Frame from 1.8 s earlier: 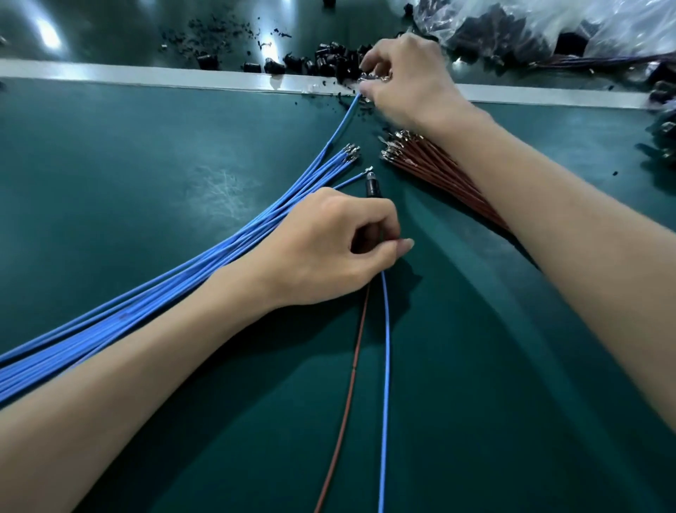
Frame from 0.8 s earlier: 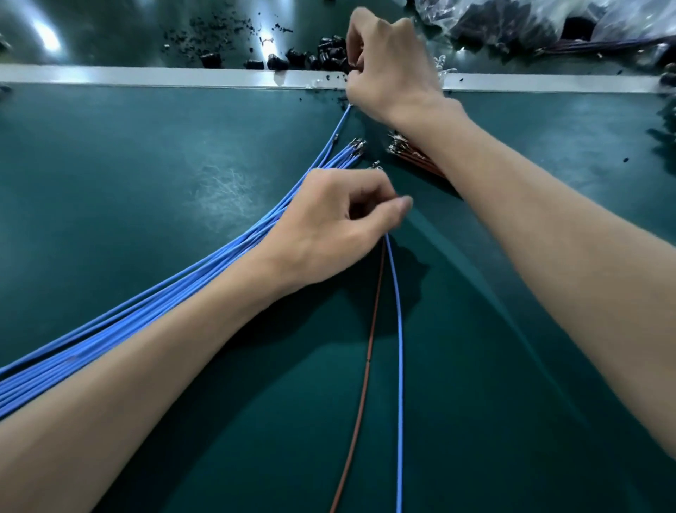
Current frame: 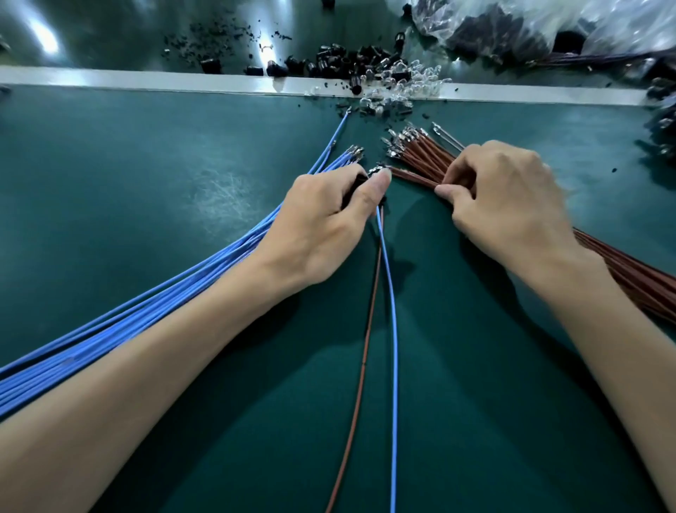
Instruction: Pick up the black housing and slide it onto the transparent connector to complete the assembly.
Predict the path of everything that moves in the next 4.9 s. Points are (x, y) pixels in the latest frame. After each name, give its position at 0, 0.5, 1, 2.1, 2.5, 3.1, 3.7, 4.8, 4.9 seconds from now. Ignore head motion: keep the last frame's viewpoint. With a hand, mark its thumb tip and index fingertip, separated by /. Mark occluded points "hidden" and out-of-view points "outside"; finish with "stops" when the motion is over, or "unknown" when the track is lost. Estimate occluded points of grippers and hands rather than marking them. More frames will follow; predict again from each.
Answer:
black connector housing: (356, 182) (360, 177) hidden (368, 178) (369, 188) (371, 206) (379, 184) hidden hidden
brown wire with metal terminal: (446, 187) (448, 159) (415, 222) (472, 106) (482, 110) (489, 103) (483, 116) (453, 142) (418, 163)
left hand: (383, 170)/(352, 215) (404, 183)/(374, 201) (342, 162)/(349, 193) (399, 198)/(380, 192) (390, 175)/(366, 209) (407, 196)/(388, 213) (413, 193)/(379, 162) (417, 201)/(399, 229) (424, 205)/(401, 235)
right hand: (437, 180)/(443, 180) (436, 144)/(440, 149) (375, 208)/(377, 196) (408, 156)/(402, 155) (411, 153)/(431, 145) (417, 144)/(423, 140) (400, 157)/(406, 154) (419, 142)/(415, 174) (386, 173)/(387, 198)

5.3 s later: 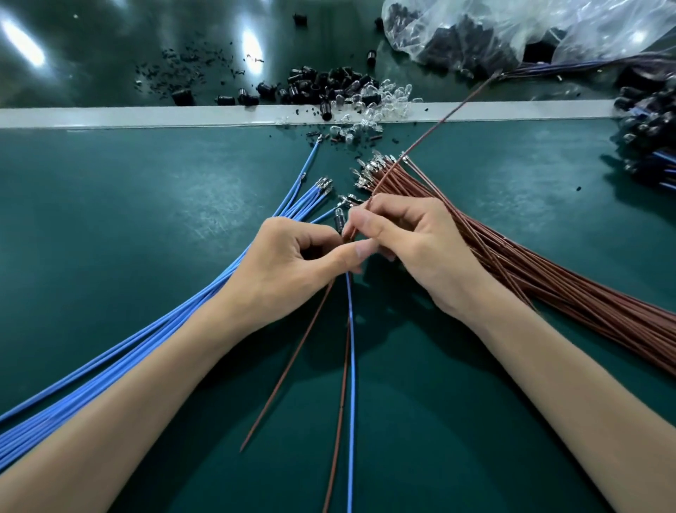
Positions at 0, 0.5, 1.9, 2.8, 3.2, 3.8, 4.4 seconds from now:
black connector housing: hidden hidden (351, 237) hidden hidden (260, 198) (318, 240)
brown wire with metal terminal: (352, 235) (324, 294) (281, 355) (269, 356) (270, 362) (261, 353) (263, 367)
blue wire with metal terminal: hidden hidden hidden hidden (187, 288) (300, 190) (363, 189)
left hand: (375, 244)/(362, 276) (378, 245)/(363, 274) (377, 244)/(342, 271) (312, 192)/(286, 239) (315, 196)/(305, 230) (271, 174)/(273, 215) (345, 218)/(324, 250)
right hand: (353, 212)/(349, 235) (389, 173)/(377, 194) (356, 206)/(353, 222) (306, 220)/(316, 226) (354, 193)/(338, 184) (335, 231)/(327, 184) (391, 143)/(374, 172)

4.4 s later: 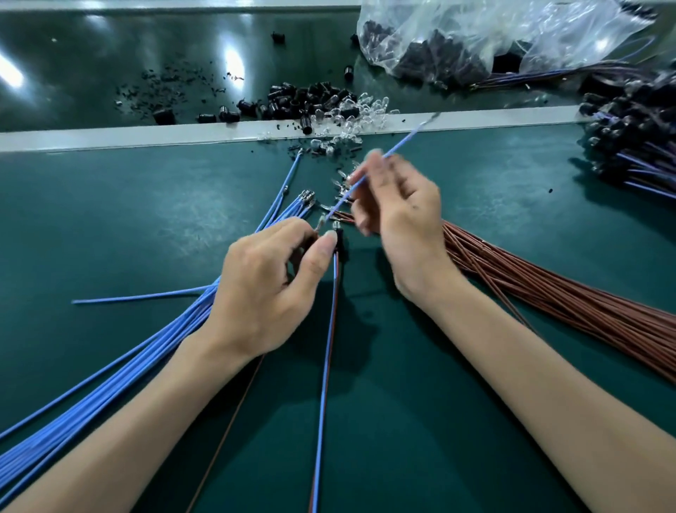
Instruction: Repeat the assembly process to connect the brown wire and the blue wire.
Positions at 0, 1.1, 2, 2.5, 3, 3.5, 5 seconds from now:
black connector housing: (301, 252) (298, 247) (307, 241) (303, 233) (307, 239) (308, 240) (322, 212)
brown wire with metal terminal: (251, 381) (238, 385) (236, 387) (239, 383) (242, 387) (239, 391) (238, 383)
blue wire with metal terminal: (343, 200) (400, 140) (438, 136) (425, 144) (421, 144) (417, 141) (402, 150)
left hand: (326, 229)/(308, 261) (330, 226)/(318, 248) (333, 236)/(335, 244) (324, 223)/(330, 241) (332, 230)/(335, 247) (334, 233)/(335, 251) (324, 216)/(318, 229)
right hand: (368, 155)/(353, 183) (339, 185)/(336, 201) (367, 163)/(366, 177) (356, 172)/(352, 197) (347, 181)/(347, 204) (354, 175)/(354, 193) (336, 188)/(343, 189)

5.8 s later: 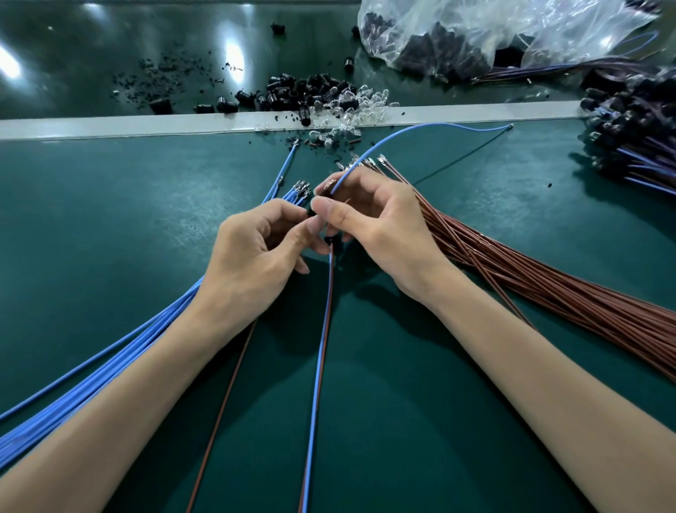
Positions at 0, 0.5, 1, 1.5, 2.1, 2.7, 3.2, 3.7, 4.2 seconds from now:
black connector housing: (320, 200) (334, 197) (322, 210) (336, 197) (326, 209) (336, 199) (331, 213) (347, 192) (348, 193)
brown wire with metal terminal: (237, 372) (244, 370) (245, 372) (241, 370) (241, 373) (237, 371) (261, 373) (259, 368) (266, 370)
blue wire with metal terminal: (396, 134) (394, 144) (398, 146) (400, 145) (390, 150) (392, 154) (371, 167) (373, 167) (341, 209)
left hand: (324, 216)/(327, 225) (327, 231)/(325, 248) (332, 224)/(334, 234) (317, 215)/(326, 235) (329, 215)/(333, 231) (332, 226)/(329, 241) (339, 238)/(326, 259) (330, 248)/(311, 269) (340, 254)/(314, 270)
right hand: (310, 204)/(318, 197) (334, 186)/(338, 182) (321, 199)/(323, 191) (337, 180)/(333, 183) (326, 194)/(331, 195) (340, 180)/(340, 189) (333, 193)/(334, 203) (348, 175)/(351, 187) (349, 175)/(353, 187)

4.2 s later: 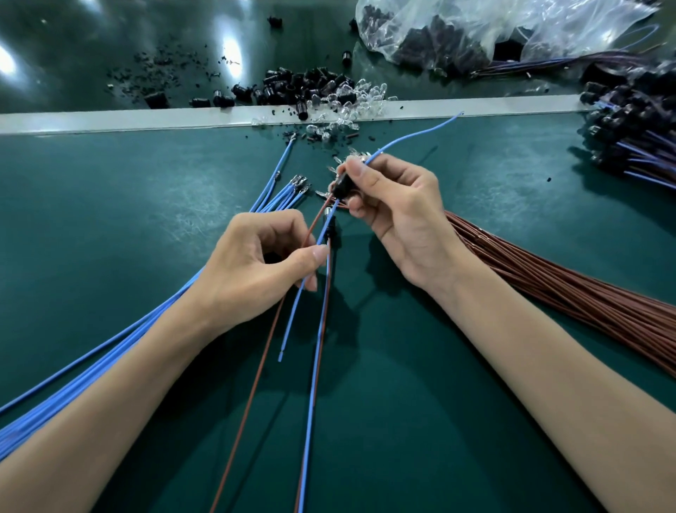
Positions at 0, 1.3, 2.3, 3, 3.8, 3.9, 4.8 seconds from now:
black connector housing: (343, 187) (339, 190) (320, 215) (334, 197) hidden hidden hidden
brown wire with metal terminal: (260, 367) (259, 370) (259, 377) (256, 371) (234, 369) (233, 371) (215, 364)
blue wire with metal terminal: (336, 204) (291, 286) (264, 330) (254, 357) (231, 366) (229, 369) (213, 364)
left hand: (335, 249)/(309, 266) (314, 247)/(284, 276) (332, 223)/(316, 260) (327, 252)/(299, 274) (324, 223)/(317, 239) (330, 214)/(321, 233) (295, 193)/(293, 211)
right hand: (345, 169)/(348, 181) (341, 171)/(345, 181) (318, 197)/(322, 205) (335, 178)/(335, 184) (320, 194)/(323, 192) (313, 206)/(313, 202) (310, 199)/(317, 205)

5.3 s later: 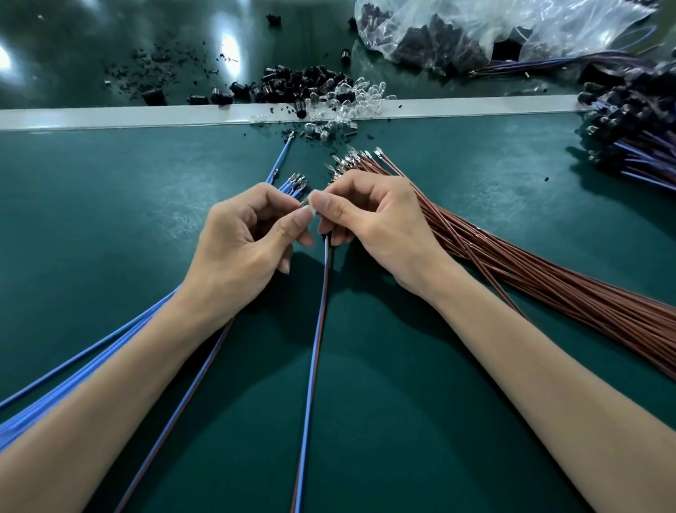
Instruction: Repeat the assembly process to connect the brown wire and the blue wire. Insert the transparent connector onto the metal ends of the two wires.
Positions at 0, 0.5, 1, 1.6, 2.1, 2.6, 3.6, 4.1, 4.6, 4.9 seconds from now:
transparent connector: hidden hidden (334, 122) (347, 205) hidden hidden (324, 220) (324, 218) (332, 218) (326, 216)
left hand: (312, 209)/(307, 220) (310, 206)/(305, 217) (313, 209)/(307, 220) (315, 211)/(313, 222) (313, 210)/(312, 220) (312, 211)/(309, 225) (322, 217)/(318, 229) (323, 218)/(318, 232) (323, 221)/(316, 237) (321, 217)/(313, 232)
right hand: (310, 200)/(316, 211) (313, 116)/(314, 122) (339, 119)/(320, 107) (344, 202)/(326, 197) (337, 228)/(340, 211) (355, 185)/(355, 187) (325, 221)/(326, 213) (326, 218)/(323, 221) (335, 200)/(316, 192) (326, 210)/(322, 203)

